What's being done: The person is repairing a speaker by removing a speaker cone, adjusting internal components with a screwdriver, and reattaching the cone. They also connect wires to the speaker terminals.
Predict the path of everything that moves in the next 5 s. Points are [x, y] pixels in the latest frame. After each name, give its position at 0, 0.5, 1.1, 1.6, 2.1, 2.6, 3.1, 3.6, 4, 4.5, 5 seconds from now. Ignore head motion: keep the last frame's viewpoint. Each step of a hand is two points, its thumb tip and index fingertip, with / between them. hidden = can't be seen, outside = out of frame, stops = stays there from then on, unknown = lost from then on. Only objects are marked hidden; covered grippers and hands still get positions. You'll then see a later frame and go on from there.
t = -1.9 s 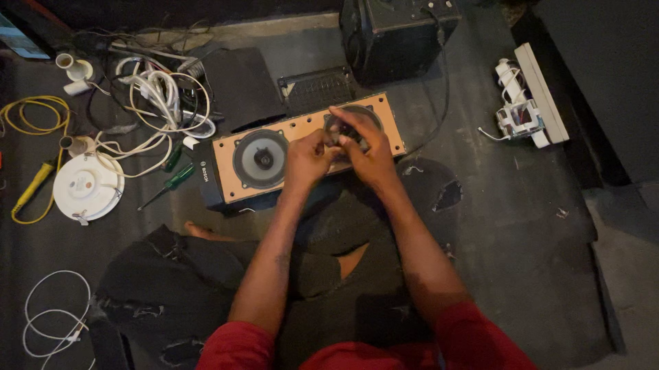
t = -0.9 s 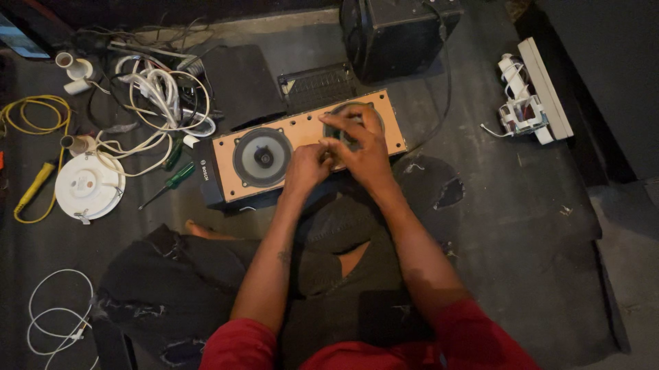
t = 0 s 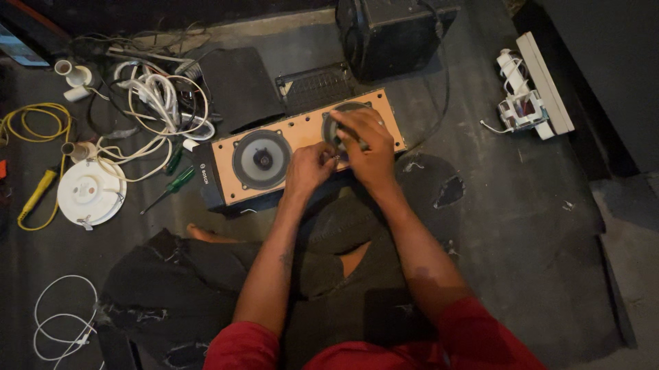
round grey speaker cone: [351, 128] [351, 128] [352, 128] [354, 138] [356, 127] [349, 129] [339, 127] [340, 124] [336, 127] [322, 117] [316, 119]
green-handled screwdriver: [348, 138] [385, 137] [375, 142] [368, 123] [369, 116] [372, 116] [366, 120] [368, 115] [359, 118] [378, 111] [369, 116]
left hand: [334, 159]/[331, 152] [294, 134]/[302, 135] [345, 148]/[317, 127] [337, 139]/[312, 137] [334, 142]/[320, 141] [324, 143]/[319, 138] [319, 138]/[313, 136] [329, 132]/[339, 146] [316, 124]/[330, 130] [288, 120]/[314, 126] [282, 116]/[308, 121]
right hand: [341, 132]/[336, 111] [398, 106]/[407, 87] [370, 131]/[382, 107] [367, 129]/[376, 97] [364, 127]/[382, 102] [367, 121]/[380, 111] [367, 111]/[363, 111] [377, 102]/[370, 100] [369, 104]/[359, 101] [392, 97]/[382, 91] [363, 106]/[361, 104]

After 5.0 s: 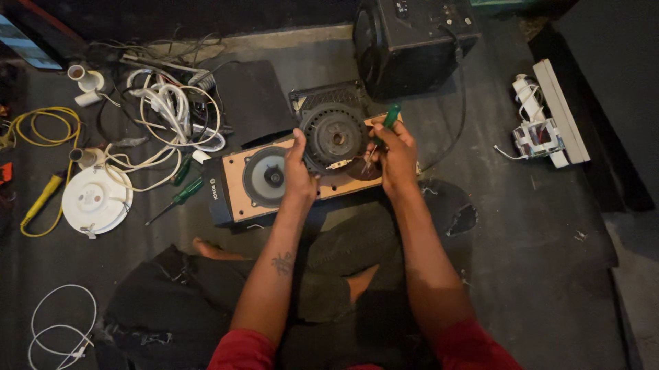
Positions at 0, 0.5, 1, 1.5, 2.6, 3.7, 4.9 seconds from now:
round grey speaker cone: [333, 138] [343, 139] [340, 139] [340, 137] [329, 134] [332, 138] [318, 136]
green-handled screwdriver: [383, 134] [376, 134] [373, 134] [373, 132] [362, 158] [365, 157] [387, 132]
left hand: [295, 130]/[320, 135] [313, 131]/[333, 144] [318, 132]/[336, 145] [311, 130]/[333, 142] [304, 131]/[324, 142] [305, 130]/[326, 139] [295, 124]/[308, 146]
right hand: [378, 124]/[375, 121] [354, 136]/[355, 129] [353, 137]/[355, 133] [354, 137]/[355, 130] [357, 148]/[360, 150] [366, 150]/[363, 145] [375, 139]/[383, 126]

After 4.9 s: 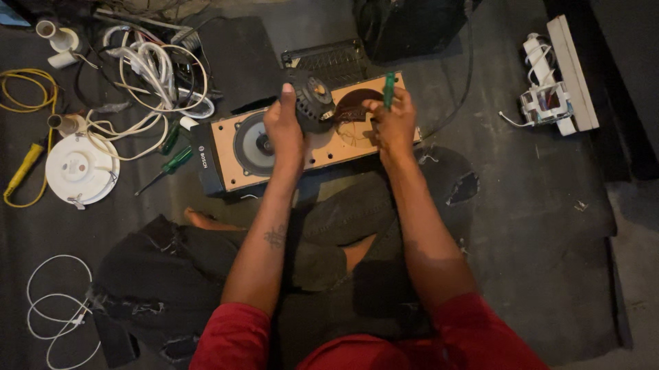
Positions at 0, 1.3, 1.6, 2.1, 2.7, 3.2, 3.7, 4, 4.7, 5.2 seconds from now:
green-handled screwdriver: [388, 97] [369, 97] [367, 98] [365, 101] [368, 99] [366, 112] [361, 116] [358, 108] [351, 118] [348, 117]
thin speaker wire: [352, 120] [352, 111] [351, 111] [349, 112] [349, 114] [342, 117] [342, 123] [342, 124] [336, 124] [335, 122]
left hand: [286, 87]/[301, 112] [318, 100]/[319, 94] [320, 104]/[313, 92] [321, 105]/[323, 101] [324, 110]/[317, 101] [322, 122]/[298, 107] [342, 125]/[339, 117] [337, 128]/[334, 126] [330, 125]/[329, 119] [334, 125]/[327, 116]
right hand: [375, 105]/[384, 90] [360, 112]/[367, 92] [356, 111]/[367, 88] [352, 112]/[364, 87] [356, 112]/[369, 83] [357, 121]/[368, 79] [354, 120]/[370, 78] [357, 121]/[374, 77] [338, 126]/[340, 124] [338, 128]/[340, 125]

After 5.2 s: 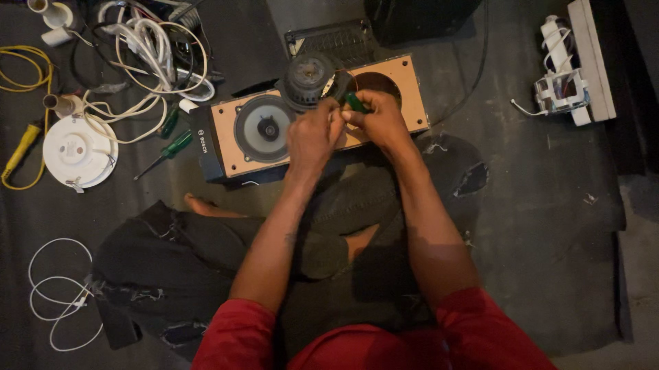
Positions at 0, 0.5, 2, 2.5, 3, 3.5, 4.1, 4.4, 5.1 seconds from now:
left hand: [341, 113]/[334, 103] [342, 112]/[341, 100] [341, 120]/[335, 107] [307, 101]/[305, 96] [321, 111]/[319, 103] [331, 114]/[332, 112] [333, 116]/[331, 113] [335, 112]/[332, 106] [335, 111]/[330, 107]

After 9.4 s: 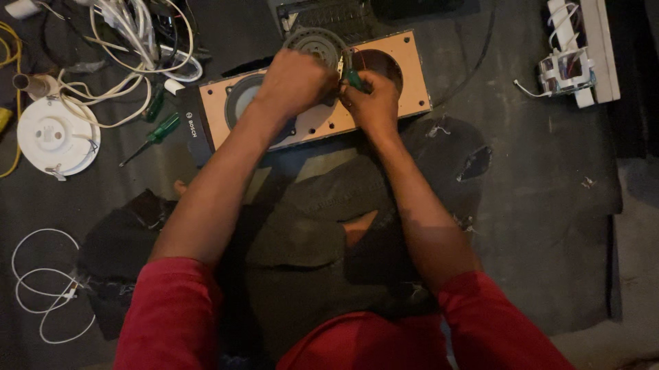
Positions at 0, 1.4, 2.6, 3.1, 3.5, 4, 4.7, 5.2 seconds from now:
round grey speaker cone: [316, 57] [318, 66] [325, 67] [330, 65] [333, 70] [361, 60] [359, 80] [357, 83]
green-handled screwdriver: [356, 81] [354, 83] [371, 68] [372, 68] [377, 65] [405, 54] [413, 62] [415, 64]
left hand: [333, 81]/[328, 81] [337, 56]/[334, 51] [296, 62]/[285, 58] [294, 65]/[289, 59] [313, 77]/[307, 80] [348, 88]/[337, 64] [337, 113]/[343, 104] [335, 117]/[345, 103]
right hand: [343, 87]/[345, 86] [343, 90]/[344, 86] [365, 73]/[364, 61] [365, 74]/[362, 63] [371, 68]/[372, 54] [395, 55]/[390, 48] [398, 63]/[399, 51] [401, 67]/[404, 60]

